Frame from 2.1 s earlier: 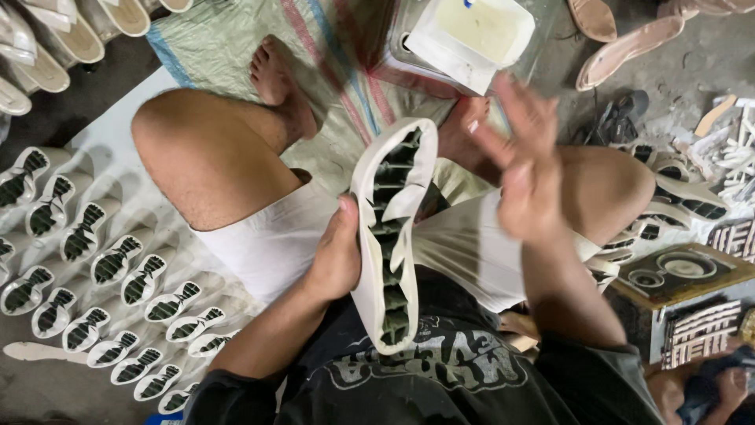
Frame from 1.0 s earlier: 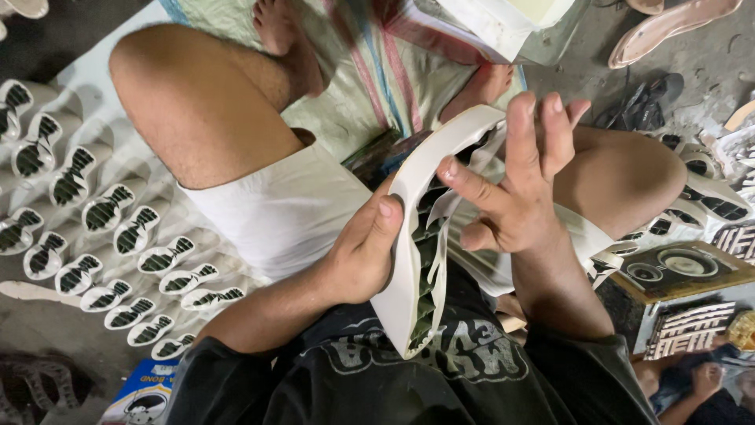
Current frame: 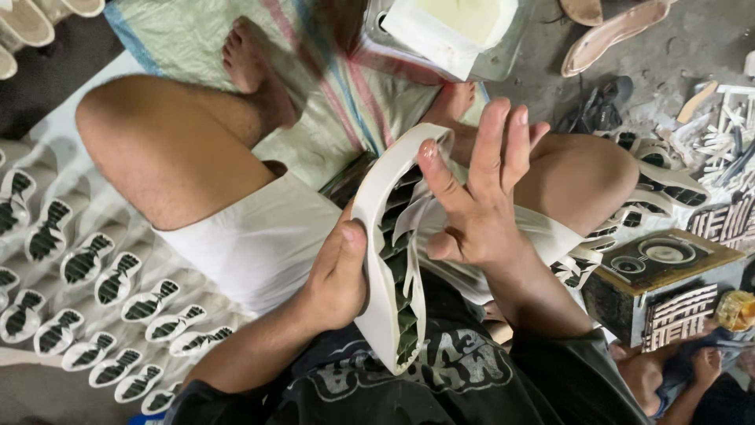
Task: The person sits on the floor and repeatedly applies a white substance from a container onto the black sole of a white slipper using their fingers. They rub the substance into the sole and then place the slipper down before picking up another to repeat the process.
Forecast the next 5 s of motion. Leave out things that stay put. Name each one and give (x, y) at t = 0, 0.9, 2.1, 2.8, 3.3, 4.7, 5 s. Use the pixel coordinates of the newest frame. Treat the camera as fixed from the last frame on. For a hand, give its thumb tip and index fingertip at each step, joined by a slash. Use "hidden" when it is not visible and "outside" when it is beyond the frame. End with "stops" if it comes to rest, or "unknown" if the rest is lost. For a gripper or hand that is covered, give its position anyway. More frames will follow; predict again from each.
white wedge slipper with black ribbed sole: (395, 246) (364, 175) (368, 170) (358, 160) (338, 152) (376, 163) (362, 154)
left hand: (349, 228)/(383, 184) (318, 175)/(356, 155) (330, 183)/(355, 141) (311, 165)/(338, 135) (303, 172)/(326, 144) (338, 173)/(352, 137) (340, 173)/(330, 123)
right hand: (429, 247)/(423, 143) (499, 68)/(479, 81) (448, 327)/(387, 269) (450, 324)/(395, 265) unknown

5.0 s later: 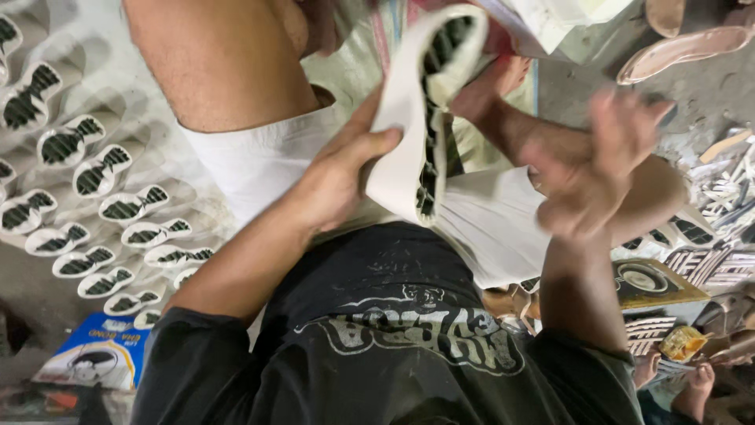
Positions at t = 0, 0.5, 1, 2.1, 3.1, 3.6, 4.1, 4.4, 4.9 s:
white wedge slipper with black ribbed sole: (422, 116) (381, 104) (395, 165) (431, 210) (427, 192) (410, 178) (392, 155) (390, 165) (436, 194)
left hand: (400, 128)/(393, 75) (364, 195)/(355, 78) (334, 109)/(397, 76) (396, 177)/(436, 116) (380, 125)/(433, 100) (359, 113)/(425, 115) (372, 115)/(415, 123) (370, 124)/(418, 141) (420, 155)/(432, 113)
right hand: (554, 191)/(520, 127) (607, 15)/(586, 9) (578, 234)/(555, 116) (472, 241)/(466, 136) (471, 257)/(435, 165) (464, 250)/(443, 117) (591, 56)/(562, 36) (593, 12)/(573, 9) (521, 238)/(473, 147)

